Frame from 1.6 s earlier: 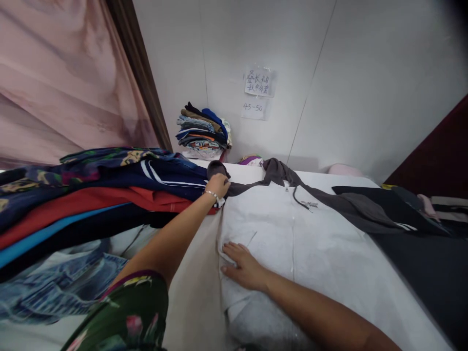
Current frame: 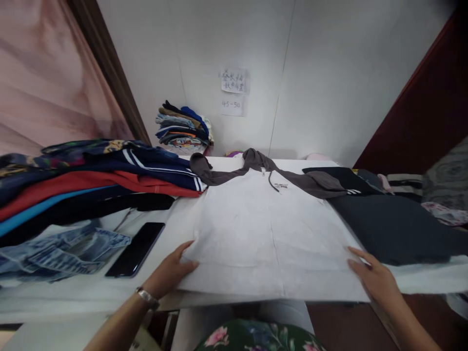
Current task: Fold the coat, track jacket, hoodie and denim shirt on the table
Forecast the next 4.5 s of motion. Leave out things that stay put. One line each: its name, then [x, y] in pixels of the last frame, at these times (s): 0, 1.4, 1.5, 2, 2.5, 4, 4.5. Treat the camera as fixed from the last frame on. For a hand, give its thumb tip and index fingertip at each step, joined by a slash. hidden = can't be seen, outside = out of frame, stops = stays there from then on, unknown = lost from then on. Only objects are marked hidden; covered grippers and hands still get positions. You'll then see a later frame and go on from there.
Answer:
light grey hoodie with dark sleeves and hood: [269, 224] [266, 212] [266, 211] [259, 217] [259, 217] [266, 216] [270, 215]
left hand: [197, 259]/[198, 241] [233, 171]/[231, 168] [231, 167]/[228, 164] [235, 180]/[232, 174] [237, 194]/[234, 187] [236, 195]/[234, 187] [295, 179]/[300, 187]
right hand: [350, 259]/[347, 250] [256, 208]/[255, 199] [256, 208]/[255, 199] [256, 207]/[255, 199] [254, 205]/[255, 196] [354, 168]/[349, 167] [313, 185]/[308, 176]

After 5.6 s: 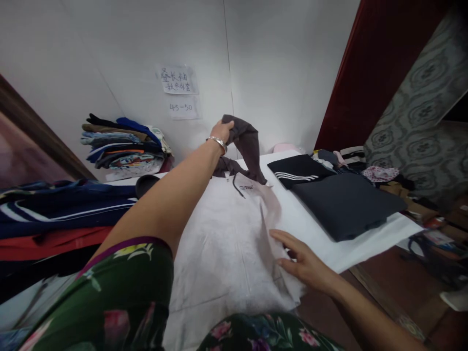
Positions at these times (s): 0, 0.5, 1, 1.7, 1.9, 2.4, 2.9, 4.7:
light grey hoodie with dark sleeves and hood: [230, 234] [209, 235] [209, 240] [211, 241] [214, 236] [214, 236] [214, 233] [215, 223]
right hand: [280, 261]/[269, 235] [240, 294]/[228, 266] [274, 252]/[272, 238] [280, 256]/[272, 239] [259, 270]/[253, 249] [238, 209]/[240, 194] [236, 211]/[240, 202] [245, 172]/[244, 171]

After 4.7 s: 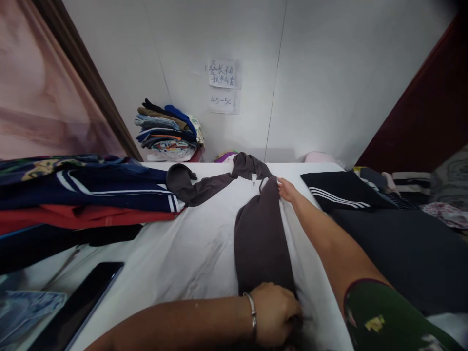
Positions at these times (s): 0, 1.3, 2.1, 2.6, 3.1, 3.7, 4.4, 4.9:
light grey hoodie with dark sleeves and hood: [238, 236] [241, 243] [241, 248] [240, 244] [238, 234] [239, 232] stops
left hand: [293, 329]/[301, 331] [252, 202]/[248, 199] [246, 209]/[244, 209] [246, 212]/[241, 208] [242, 208]/[242, 217] [244, 209]/[241, 216] [240, 212]/[242, 221] [240, 212]/[242, 220]
right hand: [277, 179]/[275, 178] [282, 221]/[289, 206] [289, 278]/[293, 243] [283, 224]/[280, 214] [252, 194]/[256, 186] [274, 184]/[279, 181] [272, 175]/[272, 175] [258, 188]/[262, 181]

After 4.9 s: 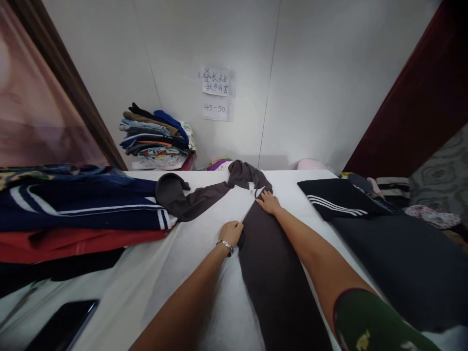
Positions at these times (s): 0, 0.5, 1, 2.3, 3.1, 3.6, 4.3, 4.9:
light grey hoodie with dark sleeves and hood: [240, 246] [239, 255] [240, 262] [231, 289] [220, 273] [226, 256] [223, 282] [222, 284]
left hand: [239, 225]/[242, 234] [241, 224]/[243, 232] [244, 222]/[243, 227] [189, 254]/[187, 238] [177, 207]/[177, 203] [170, 191]/[165, 190] [229, 247]/[233, 247] [166, 312]/[165, 280]
right hand: [257, 198]/[260, 190] [259, 224]/[262, 214] [294, 333]/[285, 296] outside/[266, 330] [254, 299]/[251, 271] unknown

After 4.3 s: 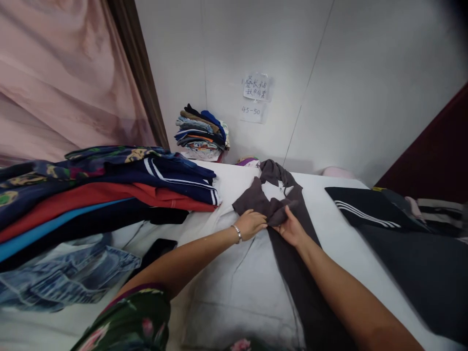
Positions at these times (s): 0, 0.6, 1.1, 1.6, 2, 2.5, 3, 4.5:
light grey hoodie with dark sleeves and hood: [260, 249] [263, 246] [270, 249] [289, 240] [291, 242] [292, 250] [293, 249] [256, 251]
left hand: [265, 224]/[267, 226] [219, 258]/[216, 238] [241, 271]/[245, 253] unknown
right hand: [284, 206]/[275, 208] [286, 191]/[285, 188] [299, 157]/[298, 156] [324, 159]/[325, 155] [317, 184]/[318, 173] [301, 278]/[289, 248] [318, 310]/[305, 310] [288, 279]/[285, 267]

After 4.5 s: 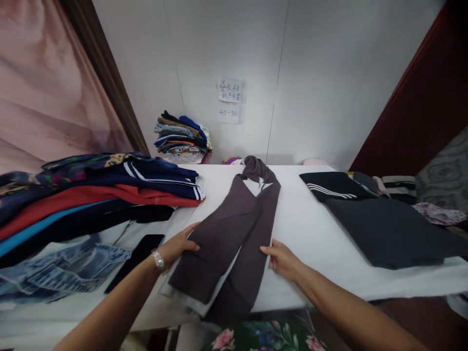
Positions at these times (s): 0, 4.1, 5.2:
light grey hoodie with dark sleeves and hood: [234, 229] [275, 243] [270, 243]
right hand: [262, 246]/[260, 239] [398, 240]/[407, 241] [305, 205]/[299, 201]

